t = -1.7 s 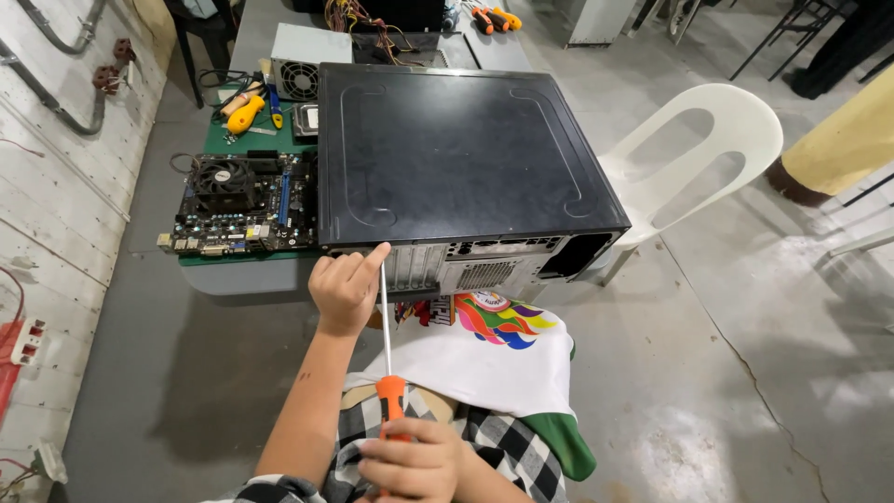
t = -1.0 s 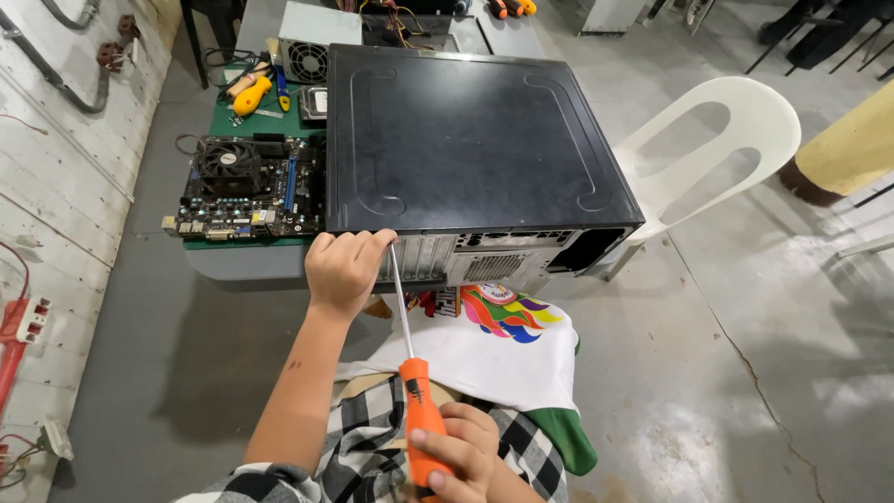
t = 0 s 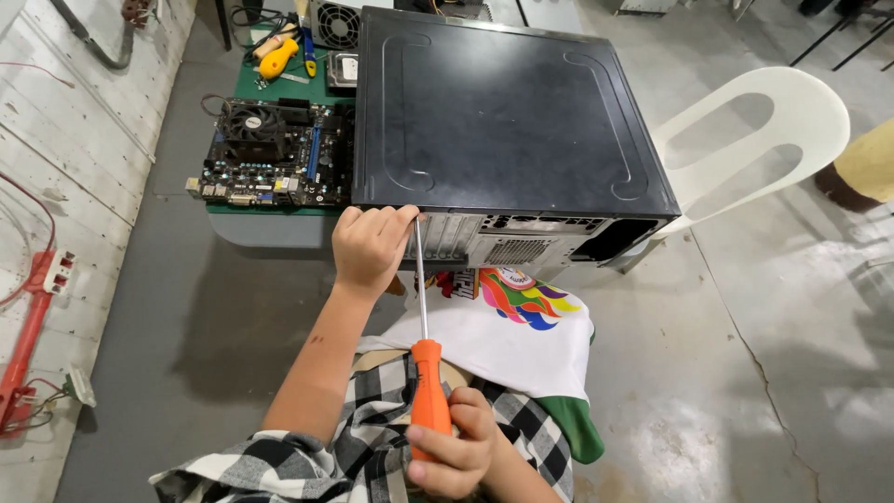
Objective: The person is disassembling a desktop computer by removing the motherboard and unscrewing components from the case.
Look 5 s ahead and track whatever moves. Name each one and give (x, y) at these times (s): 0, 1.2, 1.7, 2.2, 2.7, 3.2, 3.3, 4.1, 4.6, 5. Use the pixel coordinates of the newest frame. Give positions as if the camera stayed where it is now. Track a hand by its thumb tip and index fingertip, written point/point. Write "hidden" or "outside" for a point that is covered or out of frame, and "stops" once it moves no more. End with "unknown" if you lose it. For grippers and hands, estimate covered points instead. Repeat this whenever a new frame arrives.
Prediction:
orange-handled screwdriver: (426, 358) (437, 357) (438, 355) (441, 354) (455, 353) (445, 358) (451, 358) (450, 353) (456, 351) (449, 353)
right hand: (434, 468)/(417, 466) (417, 449)/(470, 464) (422, 477)/(433, 476) (431, 459)/(444, 473) (449, 468)/(487, 474) (430, 488)/(469, 472) (446, 474)/(481, 468) (445, 455)/(469, 459) (447, 449)/(493, 441) (439, 461)/(471, 423)

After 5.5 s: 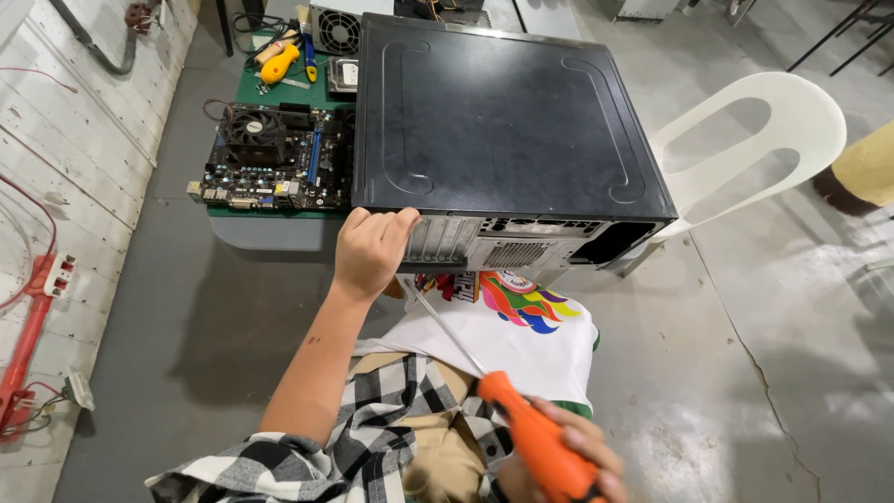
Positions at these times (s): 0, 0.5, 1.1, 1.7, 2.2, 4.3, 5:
orange-handled screwdriver: (503, 394) (538, 389) (531, 416) (547, 422) (540, 426) hidden hidden
left hand: (419, 214)/(412, 218) (419, 213)/(410, 226) (419, 216)/(404, 224) (399, 210)/(409, 221) (408, 216)/(399, 221) (270, 85)/(289, 34) (438, 113)/(445, 73)
right hand: (541, 484)/(607, 469) (579, 478)/(635, 438) (585, 499)/(623, 458) (586, 495)/(625, 457) (579, 497)/(616, 457) unknown

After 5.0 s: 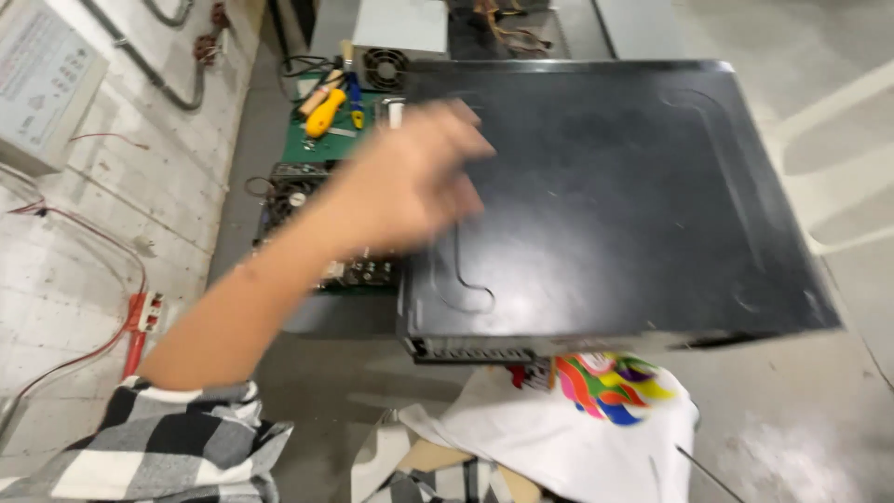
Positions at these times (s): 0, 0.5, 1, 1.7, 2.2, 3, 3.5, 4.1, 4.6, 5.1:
orange-handled screwdriver: hidden outside outside (668, 299) (660, 281) (520, 257) (551, 322) (744, 438) (712, 333) (713, 333)
black computer case side panel: (594, 193) (594, 193) (594, 193) (582, 203) (585, 205) (583, 221) (583, 257) (583, 284) (588, 272) (593, 292)
left hand: (477, 199)/(484, 149) (498, 314)/(528, 262) (487, 322)/(512, 291) (438, 338)/(461, 268) (441, 334)/(457, 268) (472, 328)/(460, 274) (441, 342)/(461, 302) (447, 358)/(466, 347) (430, 355)/(456, 344) (437, 383)/(458, 371)

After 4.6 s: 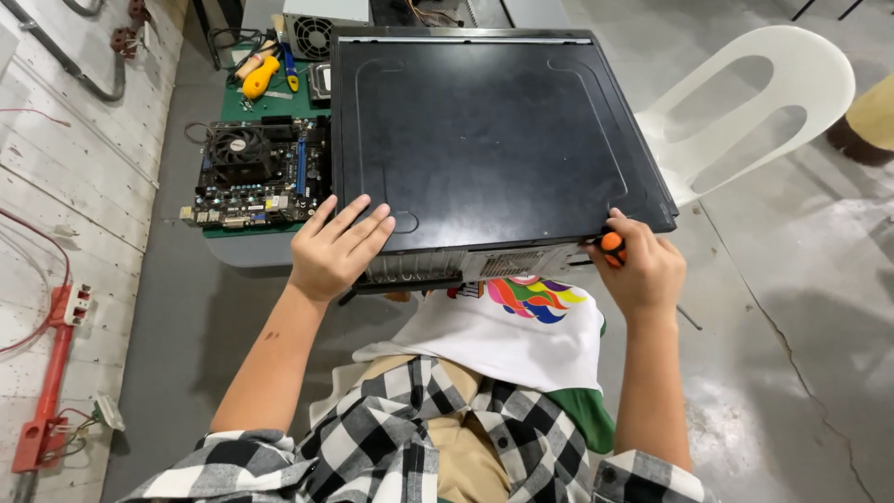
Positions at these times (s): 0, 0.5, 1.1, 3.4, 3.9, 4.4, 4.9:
orange-handled screwdriver: (615, 250) (615, 250) (511, 391) (287, 74) stops
black computer case side panel: (489, 137) (491, 143) (479, 142) (504, 153) (445, 77) (477, 127) (471, 145)
left hand: (375, 232)/(396, 220) (381, 236)/(398, 227) (484, 419)/(482, 354) outside (332, 37)/(317, 19) (360, 34)/(353, 32) (472, 37)/(433, 49)
right hand: (589, 240)/(613, 226) (600, 234)/(617, 227) (480, 440)/(511, 423) (539, 314)/(535, 293) (412, 231)/(419, 184) (423, 252)/(431, 213) (600, 281)/(597, 260)

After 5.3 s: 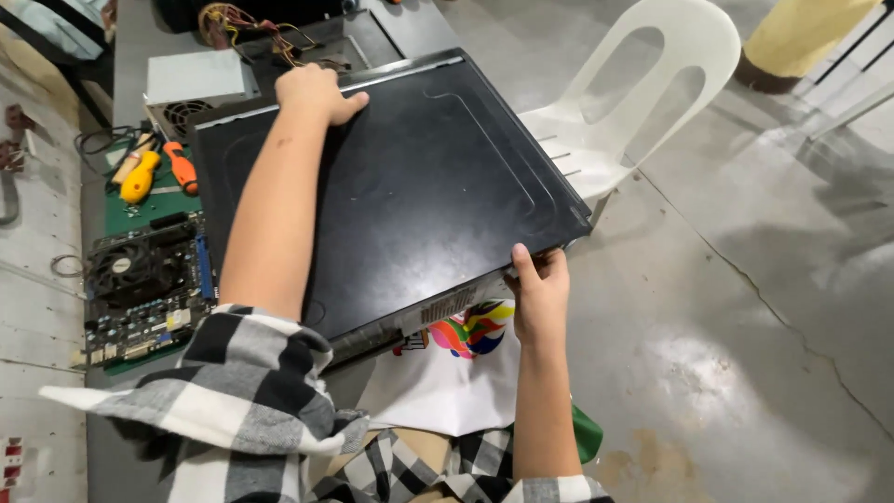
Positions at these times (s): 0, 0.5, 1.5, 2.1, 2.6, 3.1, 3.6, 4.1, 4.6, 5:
black computer case side panel: (398, 196) (398, 197) (397, 194) (395, 194) (398, 174) (400, 177) (412, 142) (402, 171) (415, 132) (398, 94)
left hand: (370, 95)/(327, 84) (367, 98)/(328, 92) (430, 88)/(388, 80) (431, 85)/(386, 73) (418, 59)/(378, 46) (293, 165)/(277, 122) (267, 344)/(270, 297) (302, 340)/(288, 309) (333, 351)/(297, 315) (310, 352)/(289, 319)
right hand: (520, 246)/(527, 250) (530, 245)/(531, 238) (573, 228)/(581, 247) (577, 233)/(593, 251) (580, 238)/(574, 212) (541, 211)/(527, 205) (536, 143)/(539, 114) (519, 187)/(517, 161) (514, 146)/(539, 124) (482, 95)/(511, 47)

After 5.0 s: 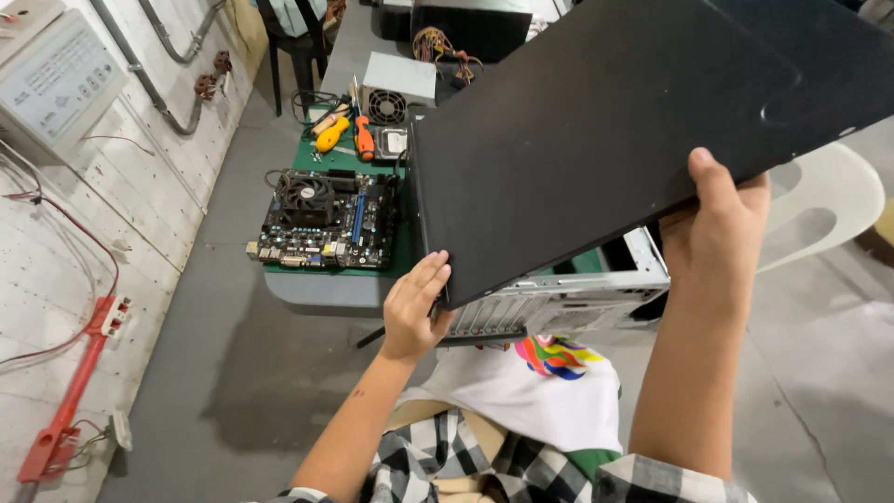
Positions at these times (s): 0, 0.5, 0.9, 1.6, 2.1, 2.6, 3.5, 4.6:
black computer case side panel: (629, 133) (574, 192) (561, 208) (586, 205) (597, 198) (580, 206) (578, 219) (542, 202)
left hand: (454, 300)/(450, 268) (461, 302)/(458, 276) (449, 302)/(442, 289) (453, 315)/(445, 296) (410, 233)/(414, 236) (435, 133)/(426, 117) (451, 112)/(429, 120) (404, 106)/(414, 106)
right hand: (698, 153)/(726, 127) (686, 223)/(694, 228) (647, 287)/(648, 252) (566, 270)/(581, 249) (575, 268)/(583, 253) (574, 269)/(564, 253) (558, 296)/(581, 268) (462, 291)/(443, 276)

